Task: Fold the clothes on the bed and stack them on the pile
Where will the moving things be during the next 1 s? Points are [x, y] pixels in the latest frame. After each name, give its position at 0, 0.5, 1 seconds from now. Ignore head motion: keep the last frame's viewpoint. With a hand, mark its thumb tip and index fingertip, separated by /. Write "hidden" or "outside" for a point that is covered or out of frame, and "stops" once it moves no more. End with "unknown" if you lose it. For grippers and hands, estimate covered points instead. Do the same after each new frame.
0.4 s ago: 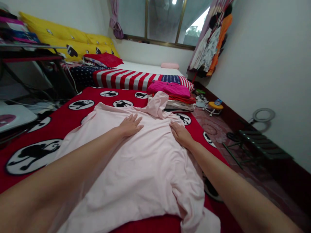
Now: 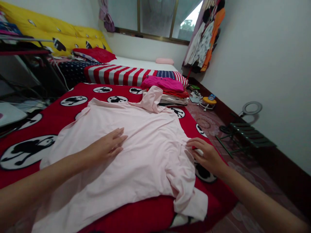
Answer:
light pink hooded shirt: [127, 152] [124, 148] [120, 150]
left hand: [123, 147]/[128, 138] [138, 202]/[142, 192] [121, 210]/[130, 202]
right hand: [189, 150]/[186, 148] [194, 199]/[181, 198] [199, 177]/[183, 157]

